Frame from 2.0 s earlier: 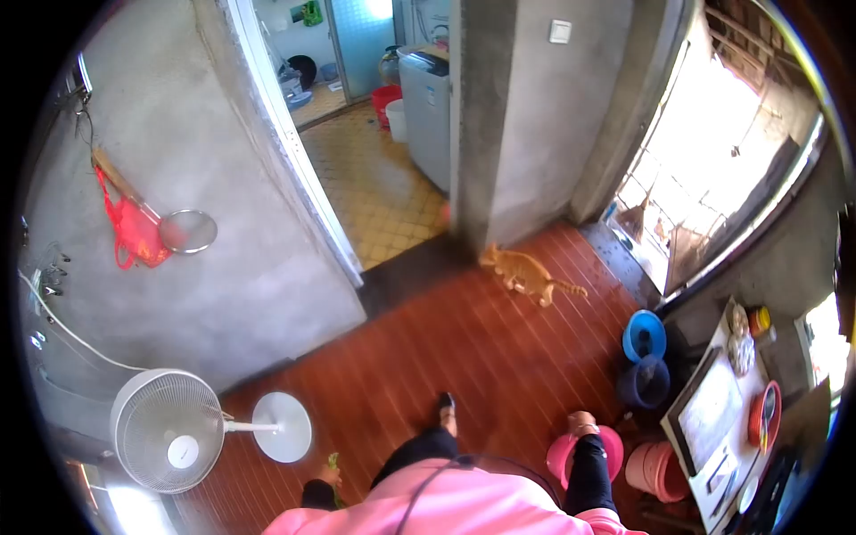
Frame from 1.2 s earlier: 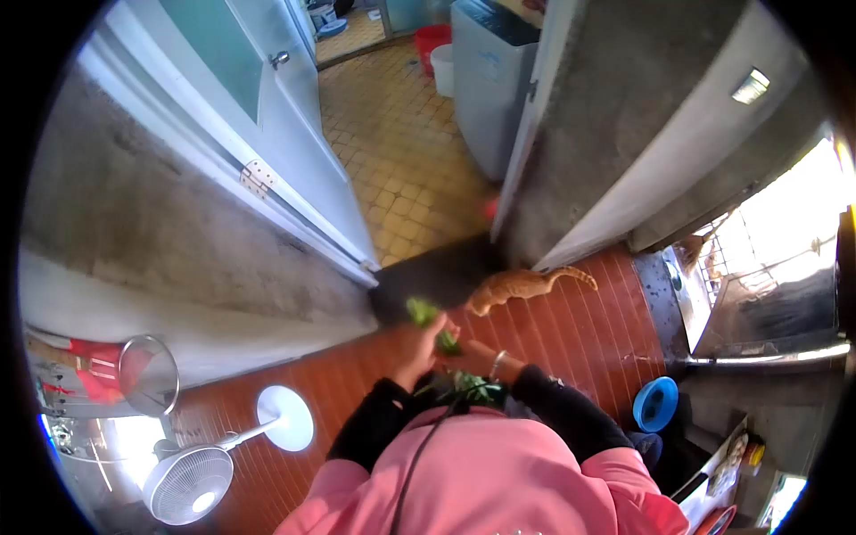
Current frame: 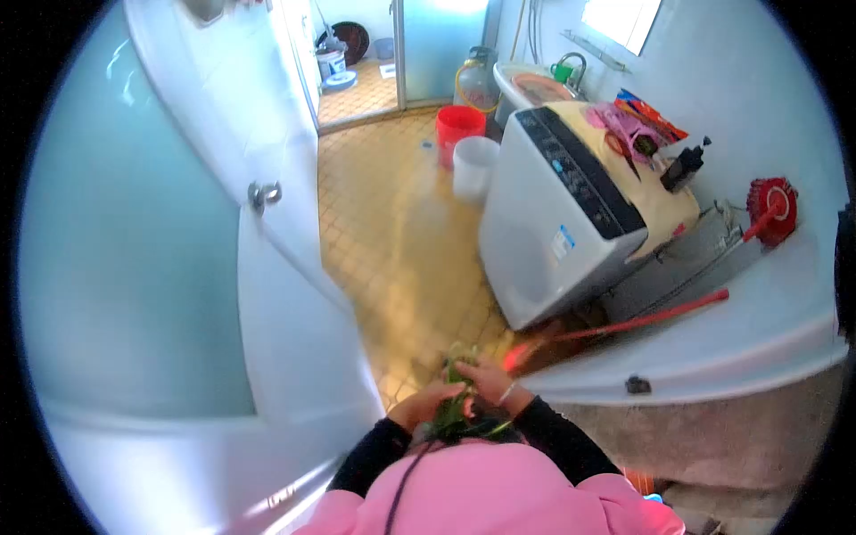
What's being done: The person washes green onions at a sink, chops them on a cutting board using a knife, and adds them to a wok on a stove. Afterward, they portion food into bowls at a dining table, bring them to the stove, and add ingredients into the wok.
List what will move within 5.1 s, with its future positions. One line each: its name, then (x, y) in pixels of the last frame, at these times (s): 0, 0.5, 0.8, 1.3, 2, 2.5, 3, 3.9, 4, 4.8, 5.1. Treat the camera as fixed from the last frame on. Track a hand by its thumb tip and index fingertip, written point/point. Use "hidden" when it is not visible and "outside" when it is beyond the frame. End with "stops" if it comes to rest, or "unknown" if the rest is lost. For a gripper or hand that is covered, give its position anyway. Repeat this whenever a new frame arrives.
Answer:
bunch of green onions: (456, 391) (396, 234) (387, 160) (451, 76) (501, 78) (503, 86) (499, 56) (420, 56) (418, 69) (451, 137) (450, 147)
peach plastic basin: (542, 90) (542, 90) (542, 90) (542, 90) (542, 90) (541, 97) (534, 71) (449, 71) (449, 82) (482, 146) (481, 154)
beige wet cloth: hidden (548, 96) (548, 96) (548, 96) (552, 78) (550, 106) (542, 78) (455, 71) (455, 82) (487, 143) (486, 149)
left hand: (467, 383)/(472, 393) (397, 209)/(400, 217) (392, 145)/(389, 152) (460, 73)/(460, 76) (509, 74)/(508, 77) (513, 84)/(513, 86) (507, 54)/(509, 57) (425, 57)/(427, 59) (425, 69)/(427, 71) (460, 136)/(461, 136) (457, 145)/(458, 146)
right hand: (458, 365)/(449, 368) (421, 185)/(418, 194) (447, 112)/(443, 118) (546, 85)/(546, 90) (561, 80)/(566, 80) (566, 103)/(570, 110) (564, 80)/(567, 84) (473, 83)/(475, 88) (471, 93)/(475, 98) (504, 152)/(506, 156) (502, 157)/(504, 161)

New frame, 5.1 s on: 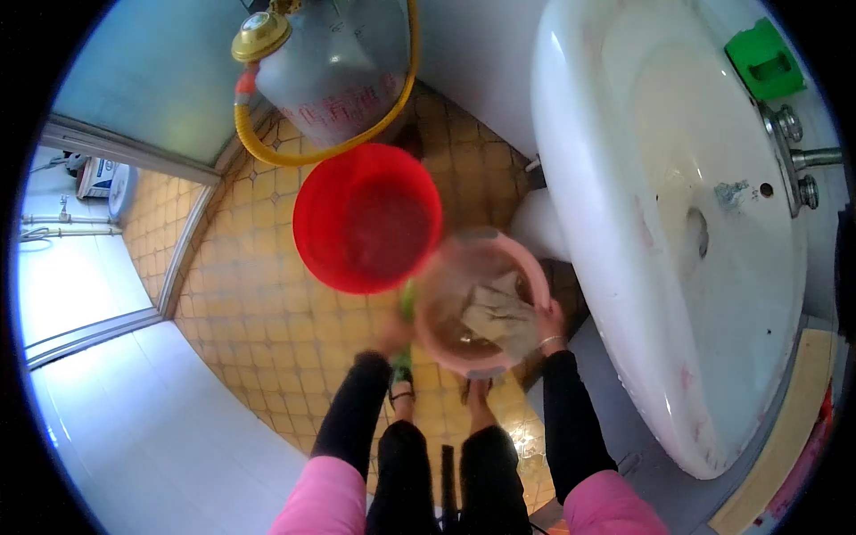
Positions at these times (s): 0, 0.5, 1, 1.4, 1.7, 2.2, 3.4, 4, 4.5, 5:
bunch of green onions: (404, 334) (373, 419) (303, 511) (356, 514) (321, 463) (331, 426) (322, 438) (282, 435) hidden hidden
peach plastic basin: (481, 305) (494, 364) stops
beige wet cloth: (500, 316) (503, 335) (503, 335) hidden hidden hidden hidden hidden hidden hidden
left hand: (412, 315)/(413, 306) (386, 401)/(389, 402) (312, 487)/(312, 490) (370, 485)/(365, 483) (326, 412)/(326, 416) (348, 382)/(343, 390) (337, 397)/(329, 412) (296, 390)/(293, 400) unknown
right hand: (538, 304)/(542, 299) (495, 534)/(481, 523) (812, 193)/(814, 183) (806, 190)/(804, 177) (643, 301)/(631, 223) (659, 317)/(660, 252) (702, 357)/(713, 314) (684, 342)/(691, 293) (704, 240)/(712, 226) (728, 233)/(720, 234)

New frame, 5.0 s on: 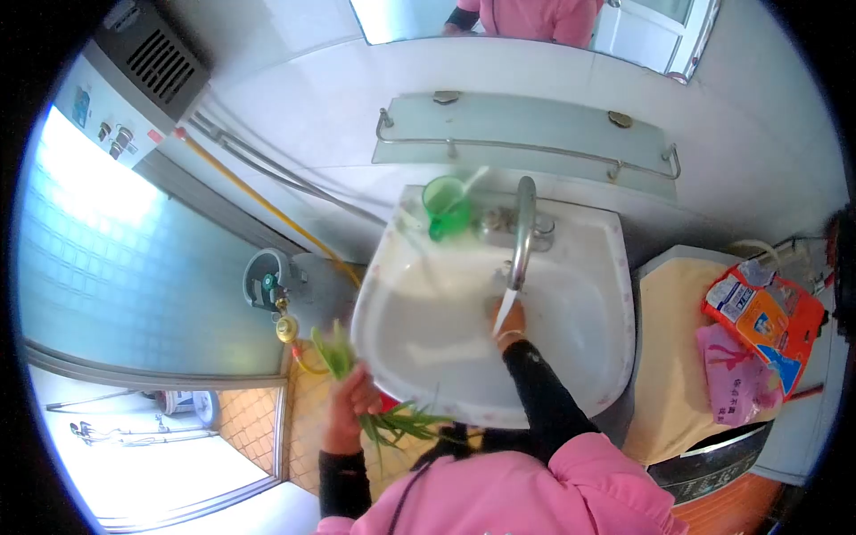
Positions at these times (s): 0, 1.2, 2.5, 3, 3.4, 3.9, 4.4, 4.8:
bunch of green onions: (364, 399) (365, 347) (500, 340) (501, 354) (491, 361) (489, 363) (489, 362) (488, 356)
left hand: (359, 366)/(358, 378) (340, 316)/(357, 310) (504, 316)/(512, 314) (511, 323)/(519, 326) (507, 330)/(515, 337) (506, 340)/(512, 345) (499, 337)/(511, 344) (488, 324)/(496, 326)
right hand: (501, 302)/(503, 302) (493, 318)/(504, 308) (579, 250)/(584, 234) (501, 308)/(501, 309) (506, 301)/(497, 311) (506, 304)/(497, 314) (511, 301)/(499, 308) (504, 311)/(496, 307)

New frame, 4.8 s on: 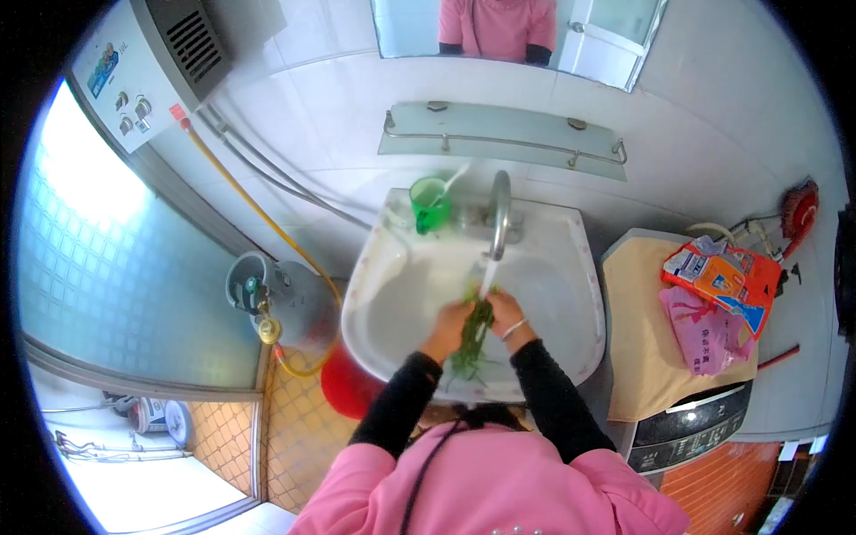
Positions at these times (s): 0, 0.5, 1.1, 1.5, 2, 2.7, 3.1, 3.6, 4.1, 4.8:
bunch of green onions: (473, 332) (470, 334) (476, 338) (478, 337) (490, 339) (484, 328) (478, 327) (473, 334) (458, 338) (482, 330)
left hand: (472, 301)/(478, 304) (478, 302)/(478, 300) (465, 298)/(469, 299) (479, 303)/(484, 305) (459, 290)/(461, 292) (484, 303)/(486, 297) (481, 303)/(481, 300) (485, 311)/(489, 306) (468, 310)/(473, 308) (482, 305)/(482, 302)
right hand: (485, 289)/(478, 287) (494, 275)/(482, 280) (498, 283)/(492, 286) (480, 291)/(482, 298) (506, 285)/(505, 292) (495, 274)/(484, 287) (490, 286)/(485, 296) (491, 305)/(496, 308) (533, 287)/(534, 297) (505, 287)/(495, 296)

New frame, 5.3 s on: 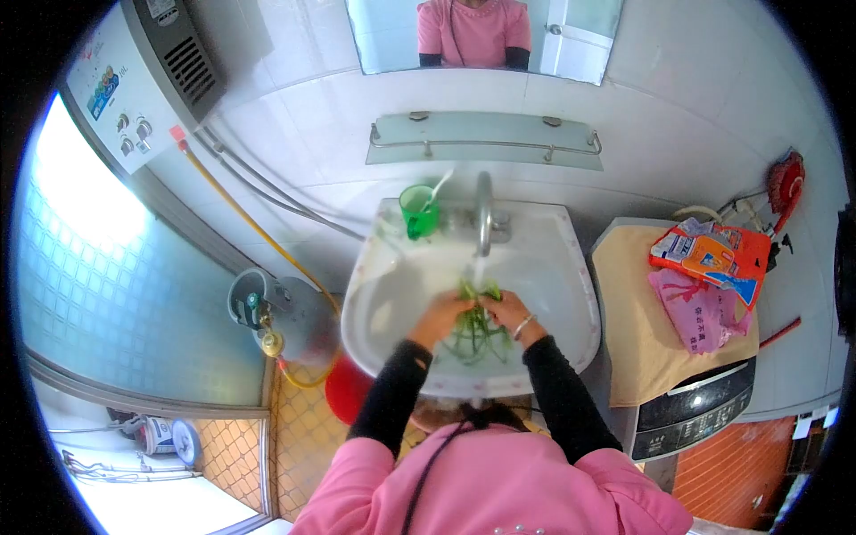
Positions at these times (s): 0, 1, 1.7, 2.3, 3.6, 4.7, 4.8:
bunch of green onions: (476, 325) (484, 334) (480, 337) (481, 335) (480, 319) (450, 305) (447, 298)
left hand: (473, 300)/(474, 298) (461, 288)/(460, 291) (461, 282)/(462, 286) (469, 287)/(471, 292) (475, 278)/(482, 281) (446, 275)/(443, 278) (436, 262)/(437, 268)
right hand: (478, 299)/(482, 307) (497, 293)/(496, 303) (491, 302)/(492, 313) (493, 301)/(493, 312) (472, 307)/(478, 276) (496, 224)/(493, 210) (495, 223)/(496, 209)

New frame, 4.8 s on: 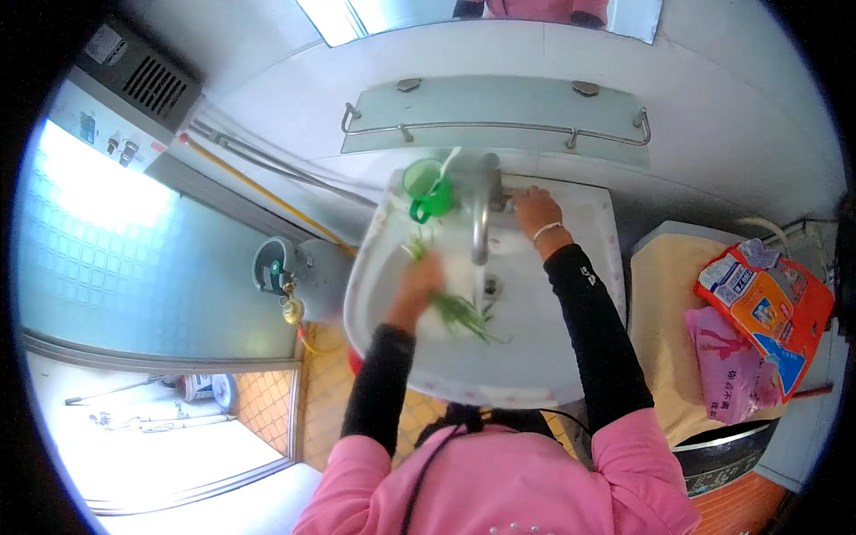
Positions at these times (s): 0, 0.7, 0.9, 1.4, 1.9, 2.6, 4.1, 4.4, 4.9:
bunch of green onions: (445, 297) (413, 337) (431, 340) (554, 518) outside outside hidden hidden hidden
left hand: (436, 256)/(438, 262) (402, 290)/(408, 296) (443, 302)/(443, 304) outside outside outside unknown
right hand: (515, 209)/(518, 191) (492, 380)/(493, 373) (503, 432)/(510, 421) (559, 517)/(559, 505) outside unknown

